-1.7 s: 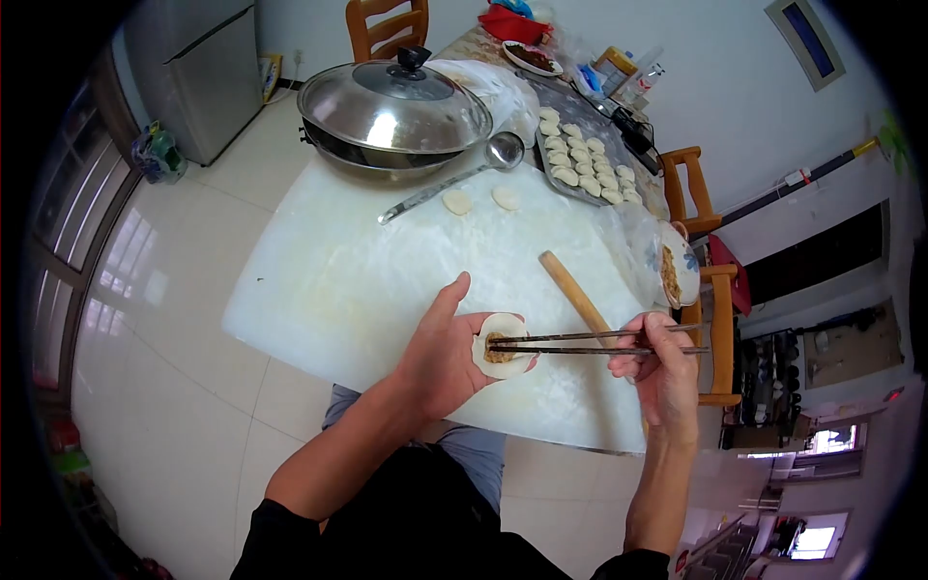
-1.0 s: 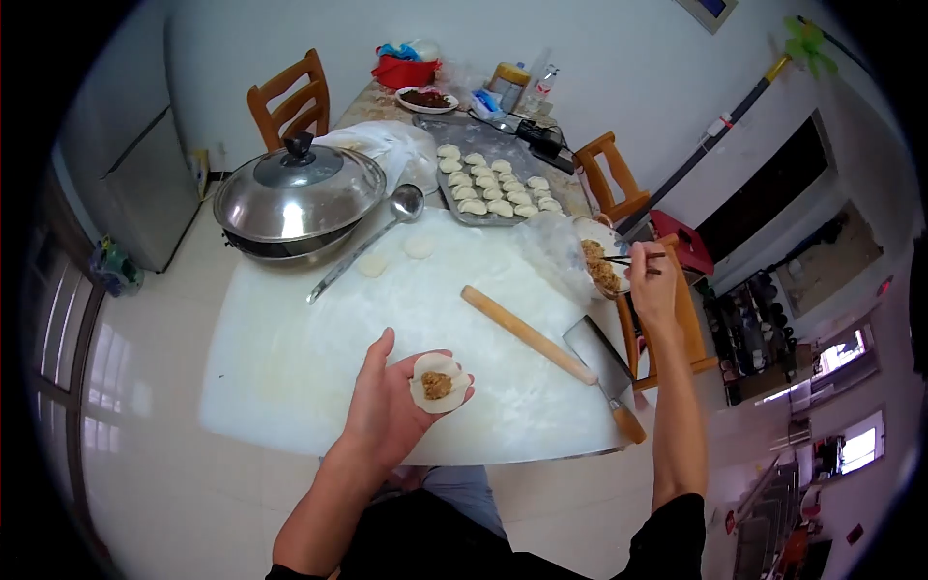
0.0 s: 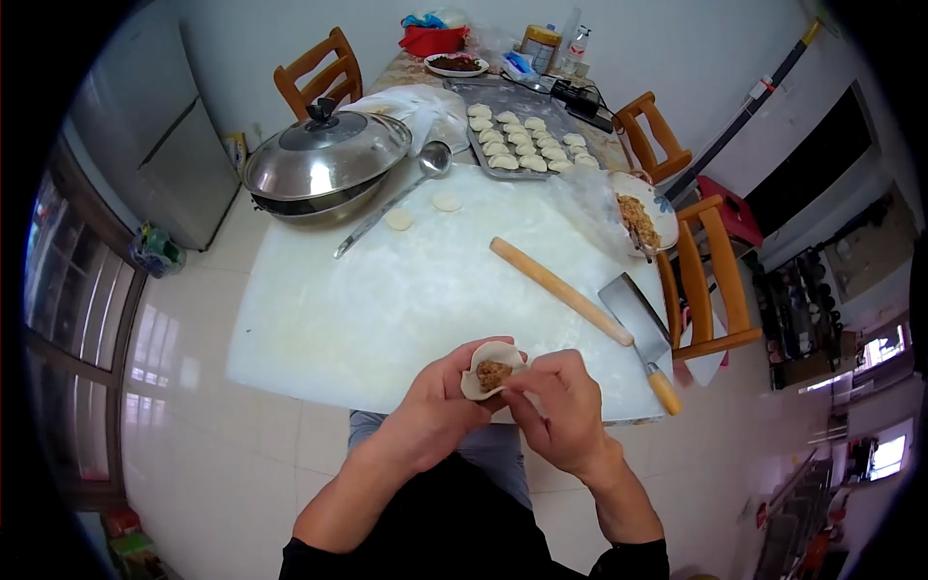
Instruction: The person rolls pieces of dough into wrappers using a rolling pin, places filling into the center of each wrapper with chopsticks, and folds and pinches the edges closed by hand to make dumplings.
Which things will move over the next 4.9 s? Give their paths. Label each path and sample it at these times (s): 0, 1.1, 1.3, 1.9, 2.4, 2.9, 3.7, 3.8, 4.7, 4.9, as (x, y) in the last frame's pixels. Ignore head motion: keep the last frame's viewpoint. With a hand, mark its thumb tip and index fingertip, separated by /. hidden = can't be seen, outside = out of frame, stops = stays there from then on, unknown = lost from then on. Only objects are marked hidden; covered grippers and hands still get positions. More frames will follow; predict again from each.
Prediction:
filled dumpling wrapper: (493, 371) (510, 386) (512, 385) (520, 386) (516, 382) (523, 390) (542, 361) (534, 367) stops
left hand: (488, 388)/(511, 347) (523, 399)/(515, 345) (511, 400)/(511, 341) (537, 409)/(520, 345) (524, 401)/(520, 340) (518, 411)/(533, 355) (566, 385)/(551, 336) (548, 377)/(540, 332) (522, 380)/(523, 334) (520, 380)/(528, 342)
right hand: (508, 390)/(512, 379) (520, 402)/(536, 377) (540, 395)/(539, 383) (536, 412)/(540, 389) (523, 399)/(537, 378) (529, 404)/(546, 385) (551, 380)/(561, 375) (541, 382)/(551, 377) (532, 387)/(543, 367) (534, 390)/(542, 374)

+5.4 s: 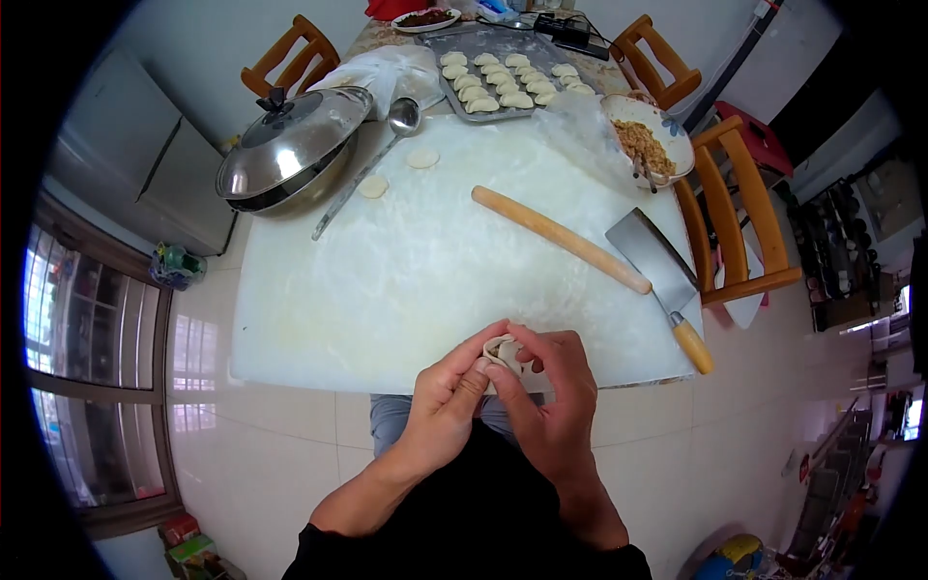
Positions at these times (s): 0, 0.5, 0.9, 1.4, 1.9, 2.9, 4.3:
filled dumpling wrapper: (503, 355) (489, 361) (492, 371) (489, 378) (481, 372) (465, 375) (447, 350)
left hand: (489, 366)/(503, 331) (475, 366)/(495, 326) (470, 379)/(511, 358) (469, 386)/(506, 362) (462, 380)/(493, 349) (460, 380)/(483, 343) (446, 355)/(459, 326)
right hand: (498, 368)/(515, 330) (493, 369)/(493, 353) (486, 373)/(494, 352) (467, 375)/(479, 361) (476, 372)/(487, 363) (474, 384)/(493, 379) (457, 372)/(484, 369)

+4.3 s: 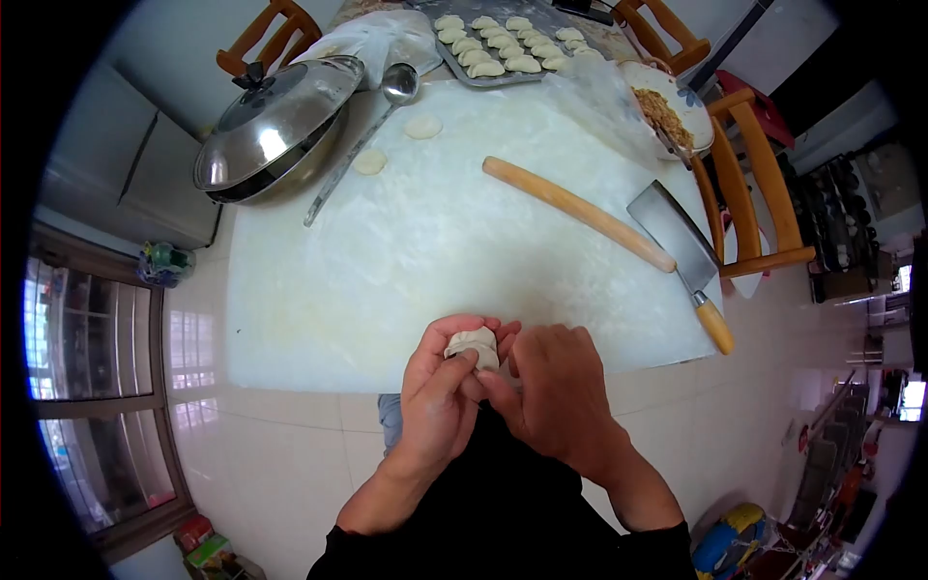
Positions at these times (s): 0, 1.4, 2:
filled dumpling wrapper: (473, 348) (465, 381) (505, 264)
left hand: (472, 353)/(484, 319) (460, 397)/(431, 302) (415, 364)/(380, 287)
right hand: (487, 373)/(516, 366) (468, 402)/(489, 352) (507, 279)/(509, 254)

